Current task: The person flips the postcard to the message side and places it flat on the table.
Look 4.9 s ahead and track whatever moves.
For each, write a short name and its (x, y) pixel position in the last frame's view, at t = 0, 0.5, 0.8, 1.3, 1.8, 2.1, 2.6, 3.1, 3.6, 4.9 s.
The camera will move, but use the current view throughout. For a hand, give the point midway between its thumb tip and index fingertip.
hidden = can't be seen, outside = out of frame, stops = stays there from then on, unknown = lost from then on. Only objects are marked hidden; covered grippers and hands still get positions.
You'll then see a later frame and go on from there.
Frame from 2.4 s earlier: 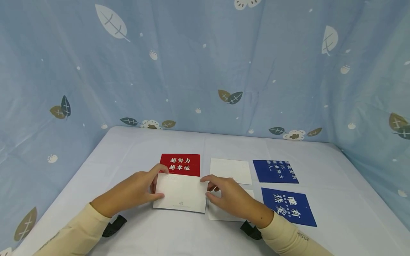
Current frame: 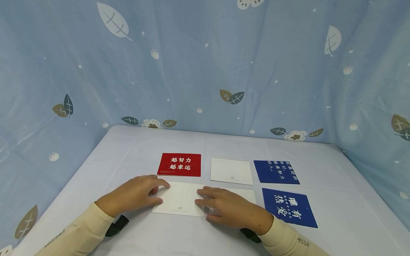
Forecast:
left hand: (162, 199) (162, 198) (162, 198) (165, 183) (167, 170) stops
right hand: (199, 214) (199, 213) (199, 213) (198, 214) (198, 214) (198, 214) (198, 214) (199, 189) (197, 174) (194, 177)

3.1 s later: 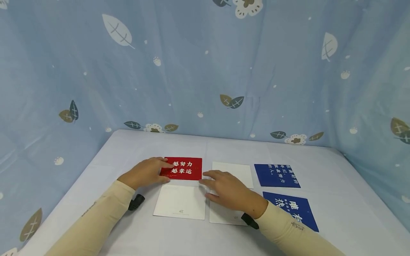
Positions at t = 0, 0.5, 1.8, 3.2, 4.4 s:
left hand: (168, 176) (168, 176) (168, 176) (164, 166) (166, 155)
right hand: (200, 192) (198, 177) (195, 180) (197, 170) (200, 160)

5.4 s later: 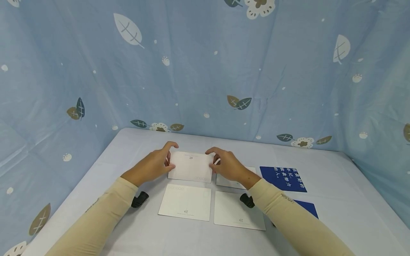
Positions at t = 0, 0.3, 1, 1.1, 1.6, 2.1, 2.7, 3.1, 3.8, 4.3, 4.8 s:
red postcard with white back: (190, 166) (191, 166) (191, 168) (191, 168) (191, 169) (191, 170) (191, 171) (198, 171) stops
left hand: (174, 159) (174, 161) (176, 167) (175, 168) (175, 170) (175, 171) (177, 173) stops
right hand: (205, 161) (206, 162) (205, 172) (205, 173) (204, 176) (204, 176) (208, 178) (224, 179) (263, 178) (276, 182) (282, 184)

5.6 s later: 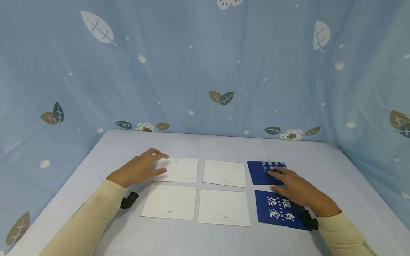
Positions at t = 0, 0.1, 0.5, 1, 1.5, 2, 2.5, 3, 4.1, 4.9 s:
blue postcard with small lettering and white back: (265, 174) (265, 174) (265, 174) (265, 174) (265, 174) (265, 174) (272, 173) (273, 173) (274, 170) (274, 170)
left hand: (165, 166) (168, 164) (197, 164) (231, 167) (248, 177) (256, 179) (257, 181) (256, 181) (256, 175) (255, 174)
right hand: (269, 182) (269, 183) (269, 183) (269, 183) (270, 183) (272, 182) (276, 182) (278, 181) (284, 177) (285, 176)

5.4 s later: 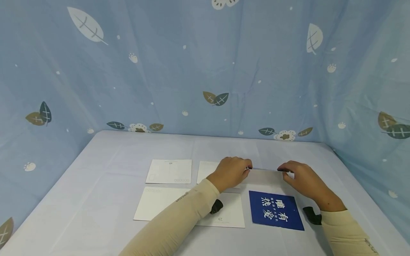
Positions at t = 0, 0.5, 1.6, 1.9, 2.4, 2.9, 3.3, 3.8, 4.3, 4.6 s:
left hand: (250, 171) (249, 168) (248, 165) (248, 163) (249, 160) (250, 172) (250, 176) (250, 181) stops
right hand: (281, 174) (282, 171) (281, 166) (282, 164) (283, 162) (280, 171) (278, 174) (276, 178) (274, 181) (275, 181)

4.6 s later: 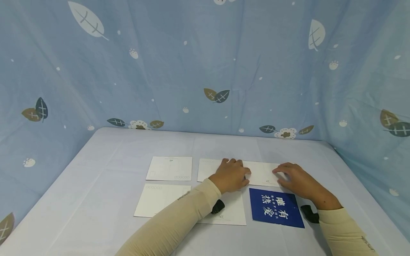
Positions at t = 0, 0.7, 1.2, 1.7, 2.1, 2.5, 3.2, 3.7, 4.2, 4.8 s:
left hand: (249, 180) (265, 206) (261, 219) (261, 220) (261, 220) (261, 221) (259, 220) (257, 220) (256, 216) (260, 207)
right hand: (275, 179) (276, 179) (275, 180) (275, 179) (277, 177) (277, 201) (281, 222) (282, 224) (284, 222) (288, 213)

